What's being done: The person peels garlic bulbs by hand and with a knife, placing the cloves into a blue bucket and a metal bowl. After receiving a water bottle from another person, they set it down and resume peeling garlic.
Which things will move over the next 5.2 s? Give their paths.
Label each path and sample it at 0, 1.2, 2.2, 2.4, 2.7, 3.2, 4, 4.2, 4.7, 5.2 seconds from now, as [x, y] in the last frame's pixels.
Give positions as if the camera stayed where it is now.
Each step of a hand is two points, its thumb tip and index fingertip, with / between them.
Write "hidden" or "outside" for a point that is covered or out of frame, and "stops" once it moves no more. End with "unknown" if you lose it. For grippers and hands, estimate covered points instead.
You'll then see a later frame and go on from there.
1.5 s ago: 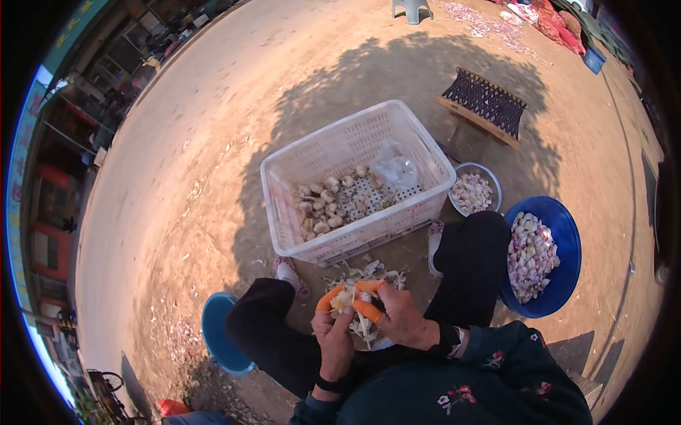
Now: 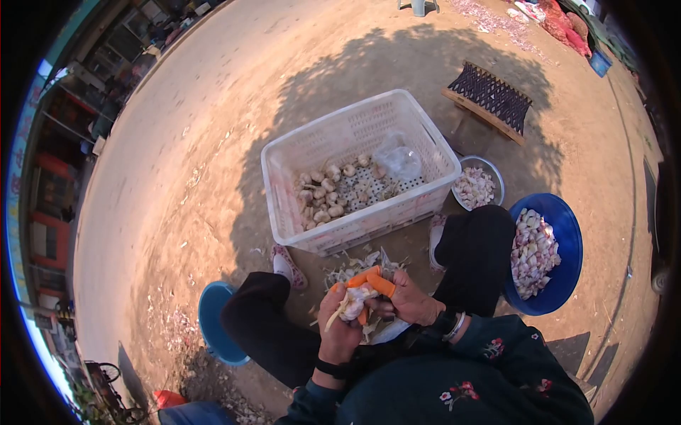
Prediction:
garlic bulb: [353, 304] [362, 290] [358, 296] [359, 296] [360, 292] [372, 295] [367, 275] [369, 272] [364, 290] [377, 301]
small knife: hidden [396, 286] hidden hidden hidden hidden [475, 267] hidden hidden hidden
left hand: [336, 288]/[353, 284] [333, 281]/[352, 279] [335, 283]/[351, 282] [339, 283]/[353, 283] [334, 282]/[346, 284] [350, 283]/[364, 284] [349, 282]/[355, 269] [357, 288]/[361, 272] [356, 283]/[379, 276] [377, 295]/[381, 300]
right hand: [372, 284]/[358, 282] [390, 305]/[396, 281] [364, 300]/[366, 288] [375, 282]/[368, 279] [371, 309]/[376, 286] [388, 291]/[383, 290] [452, 281]/[457, 255] [380, 305]/[385, 274] [392, 313]/[385, 290] [386, 314]/[390, 289]

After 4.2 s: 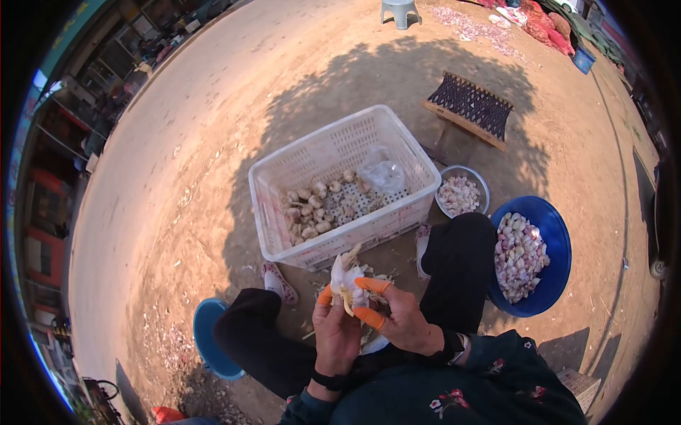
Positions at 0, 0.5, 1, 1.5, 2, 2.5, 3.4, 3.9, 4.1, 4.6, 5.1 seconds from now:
garlic bulb: [347, 283] [343, 300] [357, 310] [353, 310] [355, 312] [344, 304] [337, 307] [339, 304] [342, 304] [323, 303] [331, 318]
small knife: hidden hidden hidden hidden hidden [410, 265] [407, 271] [388, 293] [388, 303] [491, 285] [389, 307]
left hand: [337, 298]/[340, 283] [335, 293]/[358, 287] [357, 304]/[362, 309] [359, 305]/[359, 316] [352, 304]/[366, 311] [335, 297]/[351, 289] [318, 298]/[337, 293] [348, 299]/[357, 296] [352, 301]/[357, 297] [321, 295]/[332, 291] [330, 317]/[331, 288]
right hand: [359, 313]/[362, 284] [371, 321]/[362, 299] [365, 321]/[368, 298] [368, 312]/[366, 299] [372, 297]/[362, 297] [392, 277]/[382, 276] [396, 294]/[382, 285] [372, 305]/[365, 282] [370, 315]/[366, 288] [508, 257]/[501, 240] [363, 333]/[359, 318]

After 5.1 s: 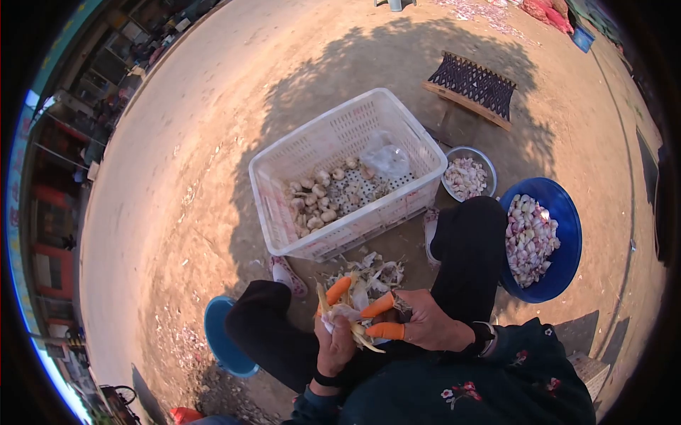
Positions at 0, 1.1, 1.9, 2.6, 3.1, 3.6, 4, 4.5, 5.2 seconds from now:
garlic bulb: [340, 317] [324, 283] hidden hidden hidden hidden hidden hidden hidden
small knife: [400, 303] [502, 274] [388, 186] [389, 166] [372, 190] [344, 286] [343, 292] [342, 298] hidden
garlic bulb: hidden hidden hidden hidden [318, 165] [325, 281] [333, 299] [323, 299] [324, 300]
left hand: [339, 317]/[338, 285] [338, 285]/[338, 279] [301, 191]/[299, 192] [324, 188]/[323, 182] [317, 165]/[313, 160] [309, 280]/[322, 271] [328, 294]/[333, 293] [332, 302]/[318, 288] [337, 308]/[317, 289]
right hand: [374, 331]/[369, 315] [523, 239]/[513, 228] [377, 188]/[372, 188] [377, 170]/[373, 174] [369, 198]/[366, 204] [349, 292]/[348, 293] [352, 300]/[350, 307] [349, 305]/[350, 313] [356, 278]/[354, 286]

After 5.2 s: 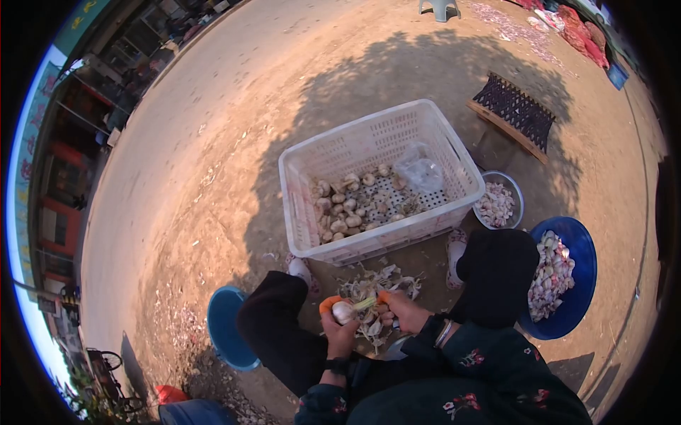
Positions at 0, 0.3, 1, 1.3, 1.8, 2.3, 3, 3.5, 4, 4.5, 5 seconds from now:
small knife: hidden hidden hidden [378, 289] [383, 285] [386, 286] [391, 288] [380, 335] [370, 322] [389, 304] hidden
garlic bulb: [344, 311] [337, 311] [350, 312] [355, 319] [336, 316] [349, 300] [330, 324] [344, 295] [322, 304] [319, 319] [351, 312]
left hand: [356, 321]/[338, 298] [346, 324]/[333, 301] [354, 311]/[352, 299] [339, 315]/[348, 293] [308, 322]/[323, 291] [347, 306]/[340, 283] [301, 312]/[327, 286] [335, 302]/[323, 283] [304, 296]/[324, 279] [283, 307]/[305, 288] [328, 302]/[336, 285]
right hand: [378, 293]/[375, 300] [375, 290]/[374, 294] [361, 317]/[363, 321] [374, 301]/[374, 312] [371, 291]/[366, 300] [358, 317]/[356, 324] [384, 296]/[378, 304] [358, 315]/[356, 323] [360, 335]/[361, 332] [374, 311]/[376, 297] [352, 333]/[351, 305]

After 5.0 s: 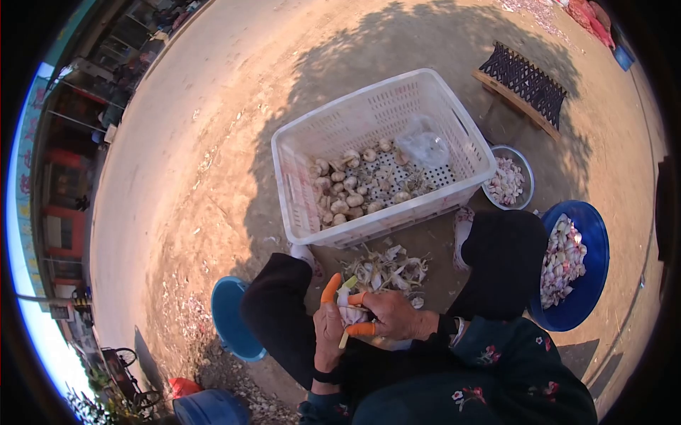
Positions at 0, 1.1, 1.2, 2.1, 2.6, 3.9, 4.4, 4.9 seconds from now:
small knife: hidden [369, 298] [370, 295] [409, 277] hidden [585, 281] [407, 362] [436, 310]
garlic bulb: [352, 310] [359, 300] [360, 297] [356, 309] [360, 322] [369, 331] [381, 349] [395, 335]
left hand: [326, 301]/[335, 279] [357, 298]/[353, 278] [358, 296]/[356, 277] [329, 291]/[343, 274] [322, 304]/[340, 285] [336, 316]/[355, 296] [359, 326]/[376, 309] [375, 315]/[382, 298]
right hand: [353, 332]/[352, 301] [367, 308]/[367, 292] [365, 315]/[371, 291] [397, 273]/[391, 284] [569, 290]/[547, 282] [574, 276]/[570, 262] [388, 375]/[390, 354] [407, 318]/[397, 315]

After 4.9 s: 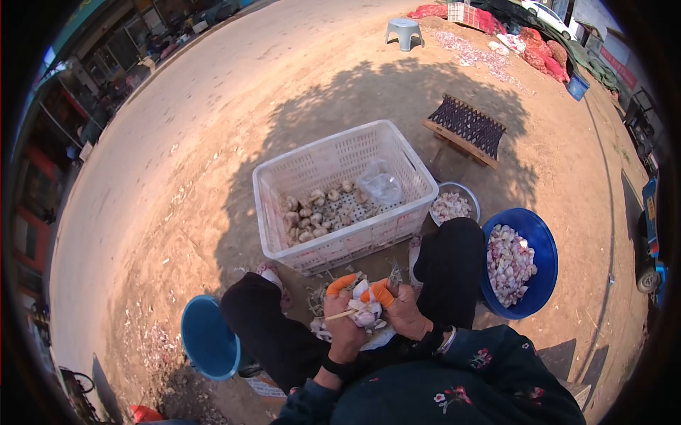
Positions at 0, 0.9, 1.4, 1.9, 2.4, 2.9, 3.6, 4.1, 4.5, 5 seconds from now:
small knife: [395, 282] [431, 263] [453, 250] [408, 297] [403, 284] [399, 272] [505, 255] [445, 274] [388, 287] [381, 282]
garlic bulb: [364, 308] [360, 294] [344, 289] [355, 289] [360, 289] [362, 292] [357, 285] [356, 293] [360, 298] [339, 285]
left hand: [346, 291]/[351, 278] [348, 300]/[345, 274] [327, 288]/[324, 267] [334, 287]/[333, 264] [344, 291]/[342, 268] [348, 291]/[346, 269] [339, 282]/[339, 259] [340, 288]/[334, 267] [345, 287]/[336, 266] [330, 286]/[311, 265]
right hand: [373, 288]/[364, 291] [357, 325]/[367, 303] [442, 253]/[428, 258] [394, 309]/[400, 286] [361, 312]/[367, 297] [380, 282]/[374, 289] [486, 254]/[485, 246] [365, 314]/[367, 299] [370, 297]/[370, 291] [372, 296]/[369, 295]

